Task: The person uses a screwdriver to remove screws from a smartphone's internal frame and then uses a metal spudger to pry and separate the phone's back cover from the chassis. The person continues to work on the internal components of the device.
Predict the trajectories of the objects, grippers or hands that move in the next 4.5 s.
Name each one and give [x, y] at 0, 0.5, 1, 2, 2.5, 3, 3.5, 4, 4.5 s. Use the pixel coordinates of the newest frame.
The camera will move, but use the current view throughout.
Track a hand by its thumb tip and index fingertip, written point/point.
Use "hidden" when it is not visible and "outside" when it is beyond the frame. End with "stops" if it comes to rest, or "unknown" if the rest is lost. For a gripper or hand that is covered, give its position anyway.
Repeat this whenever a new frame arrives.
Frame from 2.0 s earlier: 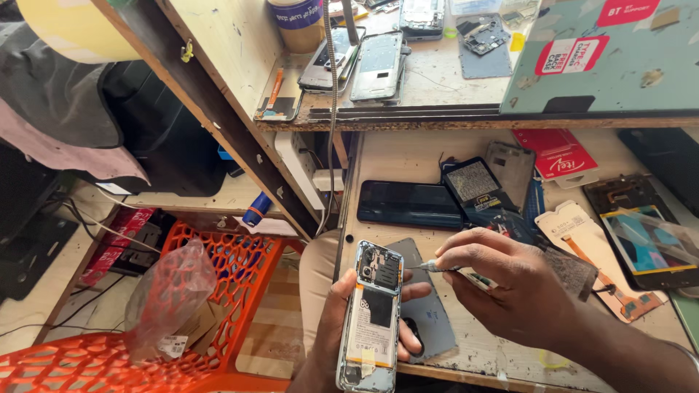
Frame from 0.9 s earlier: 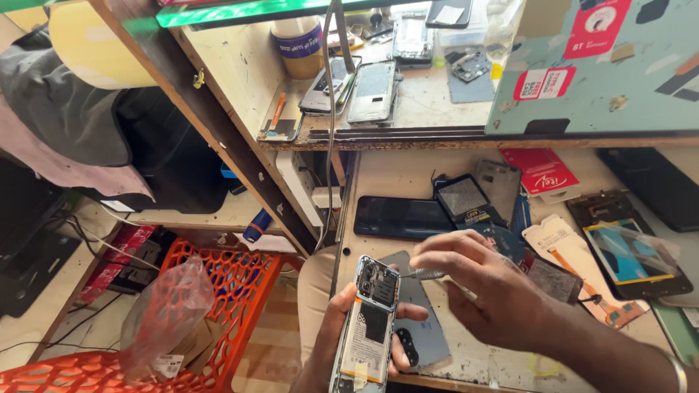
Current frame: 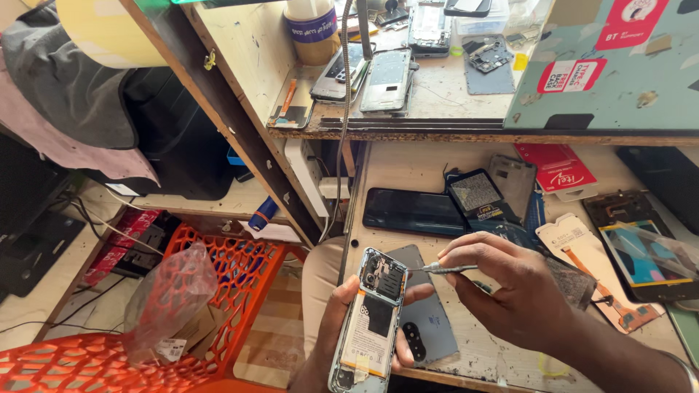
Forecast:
left hand: [345, 272]/[404, 276] [345, 271]/[419, 287] [348, 274]/[401, 277] [348, 275]/[411, 282] [347, 276]/[406, 278] [354, 275]/[405, 265] [349, 274]/[411, 276] [354, 280]/[402, 264] [361, 282]/[402, 262]

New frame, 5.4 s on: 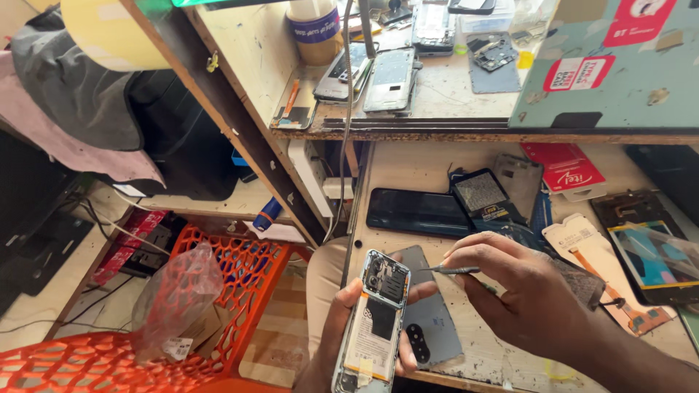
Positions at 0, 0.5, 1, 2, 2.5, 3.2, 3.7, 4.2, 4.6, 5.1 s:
opened smartphone with exposed battery: [372, 323] [377, 324] [385, 325] [388, 289] [392, 283] [384, 310] [382, 309] [380, 310] [382, 309] [387, 313]
silver precision screwdriver: [449, 270] [447, 280] [436, 287] [418, 281] [418, 274] [445, 265] [441, 249] [433, 250] [426, 254] [431, 258]
left hand: [354, 278]/[400, 257] [355, 271]/[417, 277] [361, 278]/[409, 265] [368, 264]/[402, 255] [374, 252]/[407, 245] [364, 258]/[435, 282] [367, 256]/[430, 272] [365, 260]/[415, 253] [368, 258]/[431, 280] [375, 263]/[428, 273]
right hand: [461, 281]/[452, 266] [459, 293]/[445, 273] [447, 299]/[439, 283] [434, 299]/[415, 276] [446, 292]/[416, 275] [455, 274]/[448, 263] [447, 259]/[447, 248] [436, 259]/[436, 247] [432, 265]/[429, 254] [441, 278]/[419, 242]

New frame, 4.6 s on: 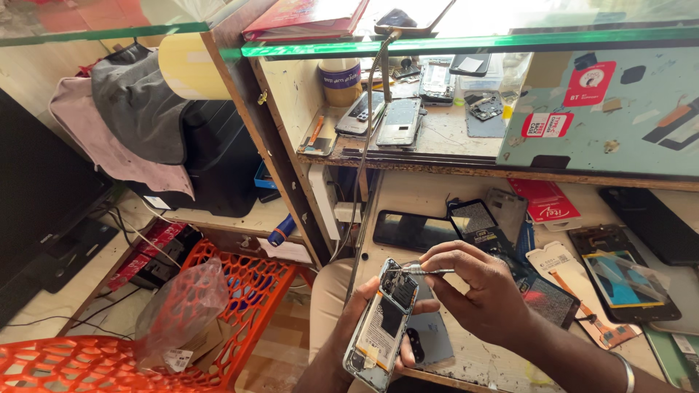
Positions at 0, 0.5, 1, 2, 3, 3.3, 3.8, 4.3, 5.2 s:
silver precision screwdriver: [425, 270] [429, 270] [427, 271] [434, 272] [431, 275] [426, 277] [426, 275] [449, 272] [425, 286]
left hand: [371, 274]/[428, 300] [377, 279]/[426, 293] [377, 283]/[420, 290] [372, 280]/[418, 281] [372, 281]/[419, 283] [374, 283]/[424, 289] [373, 286]/[417, 296] [367, 279]/[414, 283] [373, 281]/[418, 277]
right hand: [430, 280]/[427, 270] [437, 289]/[419, 253] [434, 291]/[427, 261] [438, 284]/[437, 266] [434, 287]/[433, 268] [431, 288]/[429, 271] [432, 288]/[423, 267] [453, 282]/[444, 264] [426, 299]/[425, 280]

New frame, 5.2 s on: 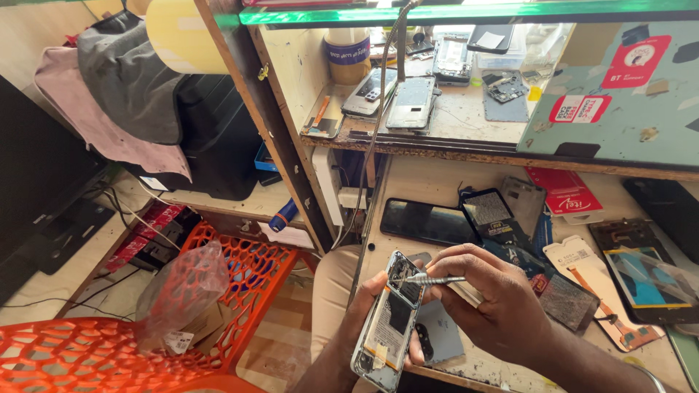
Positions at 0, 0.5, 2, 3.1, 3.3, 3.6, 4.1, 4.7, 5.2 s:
opened smartphone with exposed battery: [389, 320] [396, 302] [382, 313] [388, 315] [382, 313] [377, 313] [381, 314] [386, 307] [400, 274]
silver precision screwdriver: [434, 279] [425, 276] [450, 261] [432, 271] [454, 257] [447, 270] [659, 207] hidden hidden
left hand: [378, 271]/[424, 267] [385, 272]/[422, 269] [367, 260]/[426, 276] [372, 265]/[424, 270] [364, 259]/[426, 273] [362, 260]/[424, 273] [363, 262]/[425, 269] [369, 259]/[425, 269] [372, 254]/[420, 263]
right hand: [435, 293]/[434, 274] [429, 281]/[413, 261] [456, 271]/[447, 251] [438, 284]/[435, 264] [453, 267]/[453, 249] [448, 279]/[441, 259] [678, 224]/[634, 169] outside outside

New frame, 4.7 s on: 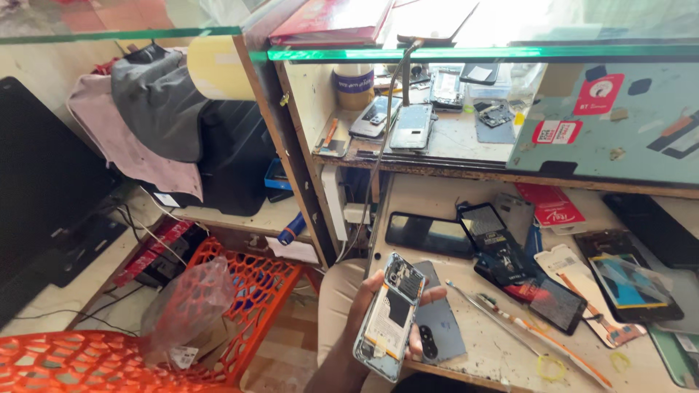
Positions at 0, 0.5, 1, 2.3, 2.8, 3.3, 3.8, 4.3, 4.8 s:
opened smartphone with exposed battery: [390, 317] [403, 285] [400, 300] [392, 305] [388, 286] [358, 267] stops
silver precision screwdriver: hidden hidden hidden [475, 256] [490, 238] [451, 286] [449, 290] [447, 292] [441, 291]
left hand: [373, 271]/[426, 280] [376, 266]/[422, 274] [383, 266]/[418, 275] [354, 275]/[412, 271] [345, 266]/[400, 254] [321, 272]/[362, 245] [328, 270]/[366, 244] [333, 266]/[367, 246] [337, 272]/[370, 250]
right hand: outside/[680, 170] outside/[647, 69] [650, 139]/[621, 115] [483, 263]/[483, 252] [498, 248]/[495, 233] [463, 292]/[458, 278] [458, 296]/[453, 283] [457, 298]/[452, 286] [446, 298]/[446, 287]

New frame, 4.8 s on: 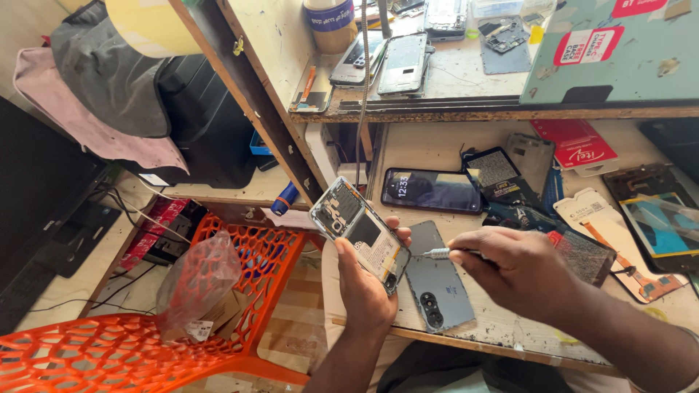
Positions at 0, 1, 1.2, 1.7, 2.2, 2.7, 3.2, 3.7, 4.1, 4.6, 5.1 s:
opened smartphone with exposed battery: [359, 235] [364, 243] [364, 242] [378, 244] [376, 245] [372, 243] [372, 242] [375, 240] [391, 242] [385, 242] [383, 240]
silver precision screwdriver: [448, 253] [451, 256] [449, 255] [457, 250] [455, 275] [446, 272] [448, 267] [451, 265] [463, 250] [453, 265] [444, 262]
left hand: [334, 242]/[369, 214] [340, 250]/[383, 222] [338, 251]/[381, 221] [336, 242]/[397, 227] [334, 242]/[395, 227] [340, 243]/[391, 225] [343, 246]/[389, 222] [345, 244]/[391, 220] [347, 238]/[408, 226] [344, 242]/[404, 225] [352, 242]/[401, 222]
right hand: [454, 260]/[453, 248] [453, 269]/[437, 241] [451, 271]/[442, 241] [468, 260]/[456, 245] [462, 285]/[454, 273] [452, 288]/[440, 266] [455, 284]/[436, 249] [468, 272]/[449, 263] [478, 261]/[468, 252] [465, 277]/[456, 265] [457, 288]/[439, 254]

